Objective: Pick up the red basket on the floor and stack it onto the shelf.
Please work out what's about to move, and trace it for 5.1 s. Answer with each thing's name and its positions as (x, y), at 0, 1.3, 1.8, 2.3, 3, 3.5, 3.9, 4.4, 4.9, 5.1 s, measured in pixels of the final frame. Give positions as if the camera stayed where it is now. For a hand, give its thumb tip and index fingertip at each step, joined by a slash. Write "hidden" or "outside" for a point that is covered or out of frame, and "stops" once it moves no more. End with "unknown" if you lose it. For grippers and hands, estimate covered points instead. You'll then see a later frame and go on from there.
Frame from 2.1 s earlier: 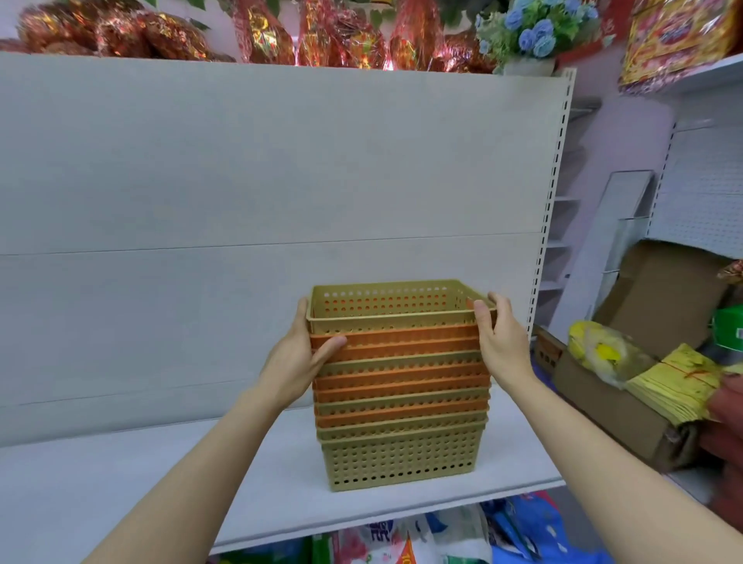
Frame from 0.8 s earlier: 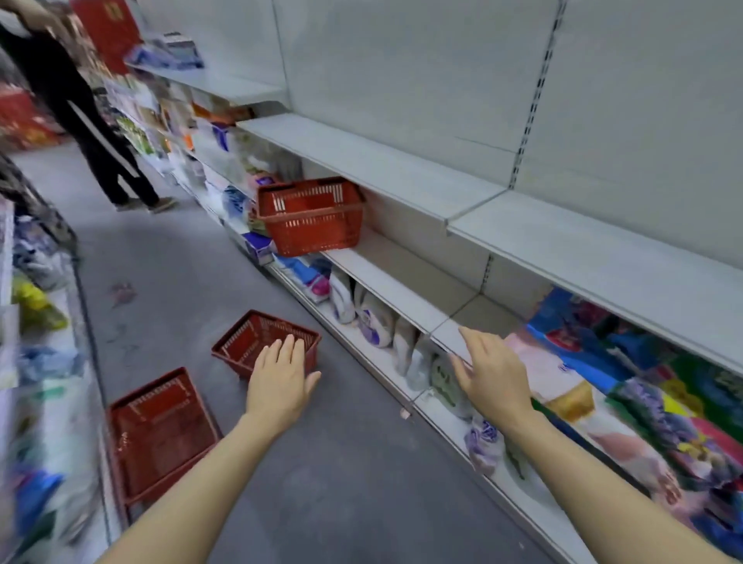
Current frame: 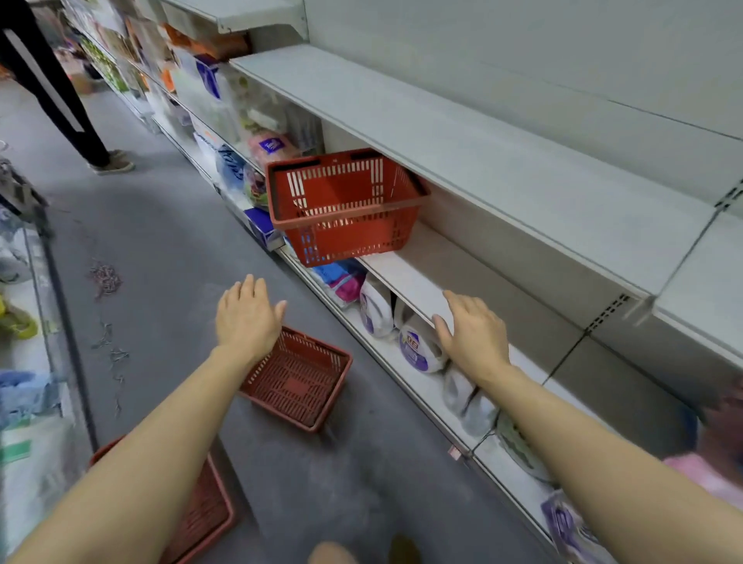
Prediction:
red shopping basket: (346, 207) (303, 252) (246, 244) outside outside hidden hidden hidden hidden hidden
red shopping basket: (296, 378) (296, 378) (296, 378) (296, 378) (296, 378) (296, 378) (296, 378) (296, 378) (296, 378) (285, 367)
left hand: (281, 299)/(257, 278) (218, 286)/(216, 254) unknown
right hand: (438, 319)/(448, 301) (398, 260)/(408, 253) (433, 302)/(455, 259) unknown

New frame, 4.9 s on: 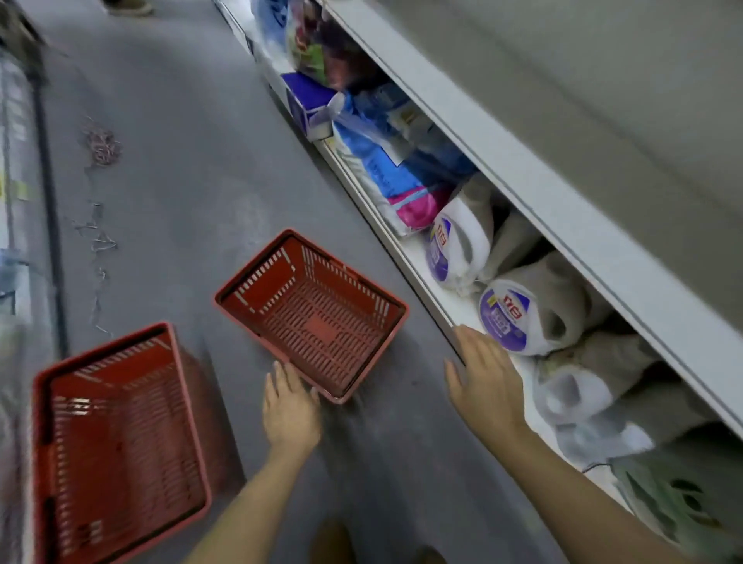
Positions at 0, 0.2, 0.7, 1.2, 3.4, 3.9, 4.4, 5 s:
red shopping basket: (311, 314) (312, 317) (326, 315) (303, 201) hidden hidden hidden hidden
left hand: (311, 383)/(282, 360) (330, 377)/(294, 372) (312, 380)/(284, 351) (181, 405)/(121, 291) unknown
right hand: (450, 359)/(460, 333) (433, 366)/(443, 344) (431, 361)/(440, 340) (490, 251)/(487, 213) unknown

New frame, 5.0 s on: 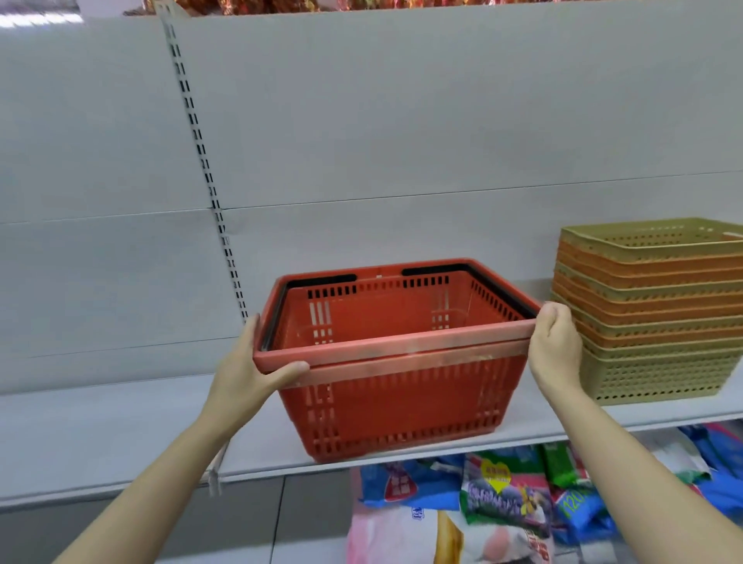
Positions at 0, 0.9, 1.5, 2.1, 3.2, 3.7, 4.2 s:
red shopping basket: (401, 393) (370, 420) stops
red shopping basket: (395, 323) outside stops
red shopping basket: hidden hidden hidden hidden outside outside (302, 179)
left hand: (309, 364)/(282, 310) outside unknown
right hand: (553, 307)/(545, 308) outside outside outside outside outside outside

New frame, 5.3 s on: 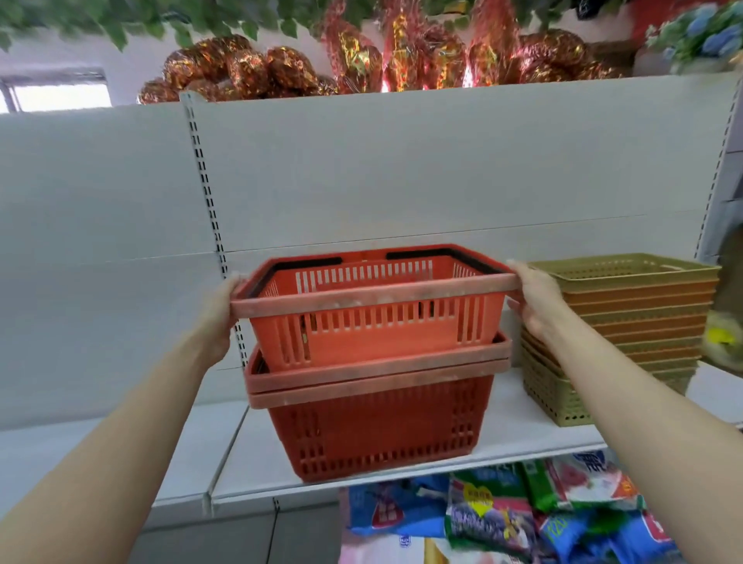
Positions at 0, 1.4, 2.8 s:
red shopping basket: (381, 424) (430, 402) (422, 402)
red shopping basket: (381, 370) (429, 354) (417, 356)
red shopping basket: (374, 308) (426, 323) (406, 321)
left hand: (245, 271)/(264, 280) (367, 352)/(317, 311) (394, 364)/(333, 328)
right hand: (502, 260)/(498, 264) (536, 314)/(557, 306) (679, 311)/(679, 311)

